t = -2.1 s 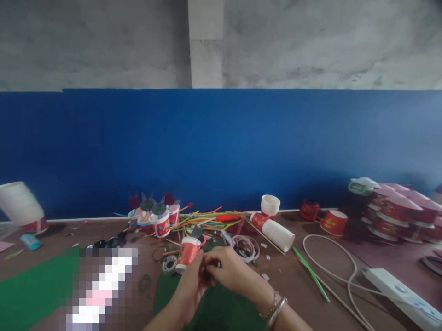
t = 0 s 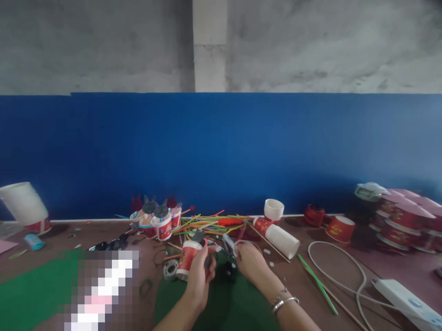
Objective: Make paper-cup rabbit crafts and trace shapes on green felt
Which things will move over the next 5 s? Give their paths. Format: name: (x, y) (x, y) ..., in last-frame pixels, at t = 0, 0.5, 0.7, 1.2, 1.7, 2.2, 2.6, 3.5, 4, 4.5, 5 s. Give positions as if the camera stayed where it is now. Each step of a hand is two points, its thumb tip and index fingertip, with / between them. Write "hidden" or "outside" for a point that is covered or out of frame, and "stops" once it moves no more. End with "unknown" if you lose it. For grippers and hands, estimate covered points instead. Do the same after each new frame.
small dark grey felt circle: (209, 262) (210, 263) (216, 268) (216, 254) (214, 257) (217, 256) (219, 254) (222, 255) (218, 251) stops
left hand: (208, 244)/(216, 249) (212, 246)/(219, 250) (213, 244)/(221, 248) (212, 245)/(223, 244) (219, 252)/(220, 258) (221, 256)/(221, 260) (221, 255)/(221, 260) (225, 256)/(223, 262) (220, 253)/(220, 258) (222, 255)/(221, 260) (220, 253)/(218, 259)
right hand: (240, 254)/(236, 256) (226, 248)/(225, 251) (226, 247)/(223, 251) (226, 262)/(218, 249) (227, 250)/(227, 251) (228, 252)/(226, 256) (224, 253)/(223, 248) (223, 245)/(228, 261) (223, 251)/(220, 257) (225, 252)/(221, 257) (233, 252)/(227, 246)

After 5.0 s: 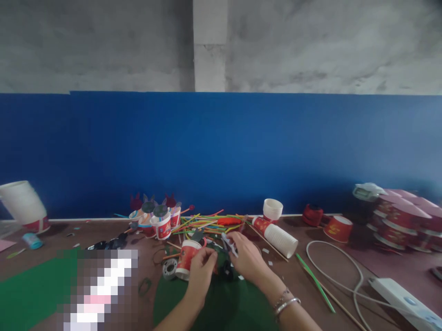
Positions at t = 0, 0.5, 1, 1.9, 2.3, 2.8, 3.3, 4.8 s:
red paper-cup rabbit with grey head: (187, 258) (187, 258) (187, 258) (208, 263) (219, 279) (228, 277) (226, 276) (229, 242)
small dark grey felt circle: (215, 252) (217, 245) (223, 254) (226, 239) hidden hidden hidden hidden
left hand: (219, 252)/(217, 258) (217, 249)/(216, 254) (219, 254)/(219, 259) (202, 271)/(203, 252) (213, 285)/(218, 263) (216, 292)/(224, 266) (215, 288)/(223, 266) (213, 245)/(208, 236)
right hand: (232, 251)/(226, 246) (220, 246)/(219, 254) (229, 256)/(224, 256) (228, 242)/(227, 236) (215, 255)/(213, 255) (222, 242)/(226, 240) (227, 239)/(234, 232) (226, 238)/(223, 225)

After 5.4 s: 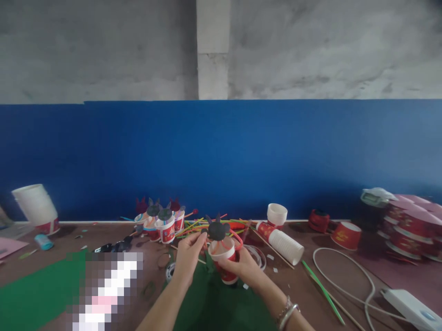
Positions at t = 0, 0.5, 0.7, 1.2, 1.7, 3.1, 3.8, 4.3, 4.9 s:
red paper-cup rabbit with grey head: (225, 259) (225, 260) (226, 259) (225, 260) (226, 259) (224, 282) (223, 274) (220, 285) (215, 256)
left hand: (207, 233)/(207, 244) (209, 236)/(208, 247) (208, 236)/(210, 242) (210, 236)/(211, 243) (211, 237)/(210, 248) (218, 252)/(213, 262) (213, 246)/(211, 257) (215, 250)/(216, 260) (202, 233)/(202, 244)
right hand: (218, 260)/(216, 247) (220, 261)/(216, 244) (222, 260)/(217, 242) (222, 264)/(216, 243) (222, 267)/(216, 243) (229, 248)/(228, 253) (231, 243)/(226, 238) (229, 252)/(230, 259) (232, 245)/(229, 231)

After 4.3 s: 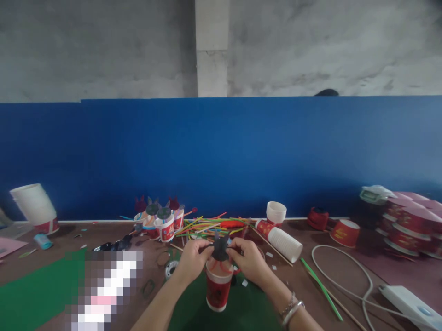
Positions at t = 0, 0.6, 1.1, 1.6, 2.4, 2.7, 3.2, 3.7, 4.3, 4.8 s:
red paper-cup rabbit with grey head: (219, 283) (214, 254) (220, 255) (214, 268) (214, 264) (215, 263) (217, 268) (218, 259) (227, 246) (224, 246)
left hand: (214, 248)/(215, 259) (201, 231)/(201, 242) (204, 232)/(204, 243) (205, 232)/(203, 243) (207, 232)/(206, 239) (208, 232)/(206, 241) (210, 234)/(207, 244) (206, 230)/(204, 236) (214, 238)/(214, 241) (213, 237)/(214, 237)
right hand: (228, 250)/(229, 257) (231, 243)/(228, 229) (230, 236)/(228, 239) (227, 247)/(229, 254) (225, 256)/(229, 258) (224, 257)/(230, 258) (225, 267)/(226, 251) (215, 281)/(213, 244) (217, 258)/(221, 233) (215, 259)/(221, 233)

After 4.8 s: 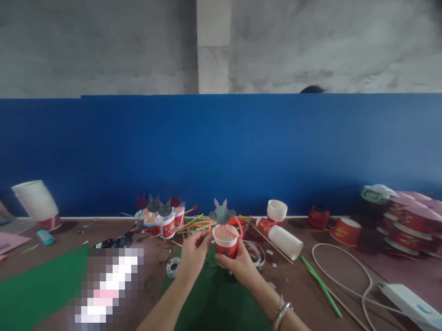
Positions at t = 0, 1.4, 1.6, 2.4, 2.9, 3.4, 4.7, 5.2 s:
red paper-cup rabbit with grey head: (225, 244) (224, 244) (223, 244) (225, 242) (213, 258) (218, 276) (220, 275) (217, 276)
left hand: (214, 234)/(215, 235) (208, 241)/(211, 247) (207, 242)/(211, 245) (210, 237)/(214, 232) (213, 233)/(214, 230) (217, 240)/(218, 240) (217, 242)/(218, 249) (219, 243)/(218, 243)
right hand: (216, 256)/(222, 230) (217, 259)/(222, 226) (217, 260)/(222, 224) (216, 257)/(223, 226) (230, 243)/(221, 233) (229, 242)/(229, 241) (241, 232)/(241, 224) (249, 225)/(247, 225)

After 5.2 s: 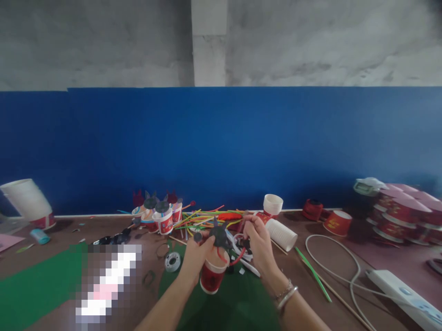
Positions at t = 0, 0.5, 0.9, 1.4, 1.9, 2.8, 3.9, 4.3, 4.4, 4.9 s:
red paper-cup rabbit with grey head: (214, 269) (209, 255) (211, 255) (212, 240) (212, 243) (221, 251) (220, 233) (198, 222) (192, 219) (186, 218)
small dark grey felt circle: (198, 237) (184, 235) (188, 232) (187, 215) (181, 227) hidden hidden hidden hidden hidden
left hand: (216, 238)/(215, 237) (203, 227)/(199, 228) (206, 227)/(207, 223) (220, 244)/(215, 226) (223, 256)/(223, 235) (230, 271)/(228, 242) (218, 238)/(213, 232) (202, 236)/(204, 228) (205, 237)/(209, 232) (191, 230)/(193, 232)
right hand: (246, 220)/(244, 220) (237, 222)/(230, 230) (226, 229)/(226, 238) (232, 226)/(230, 225) (229, 230)/(226, 228) (223, 243)/(222, 231) (218, 248)/(222, 231) unknown

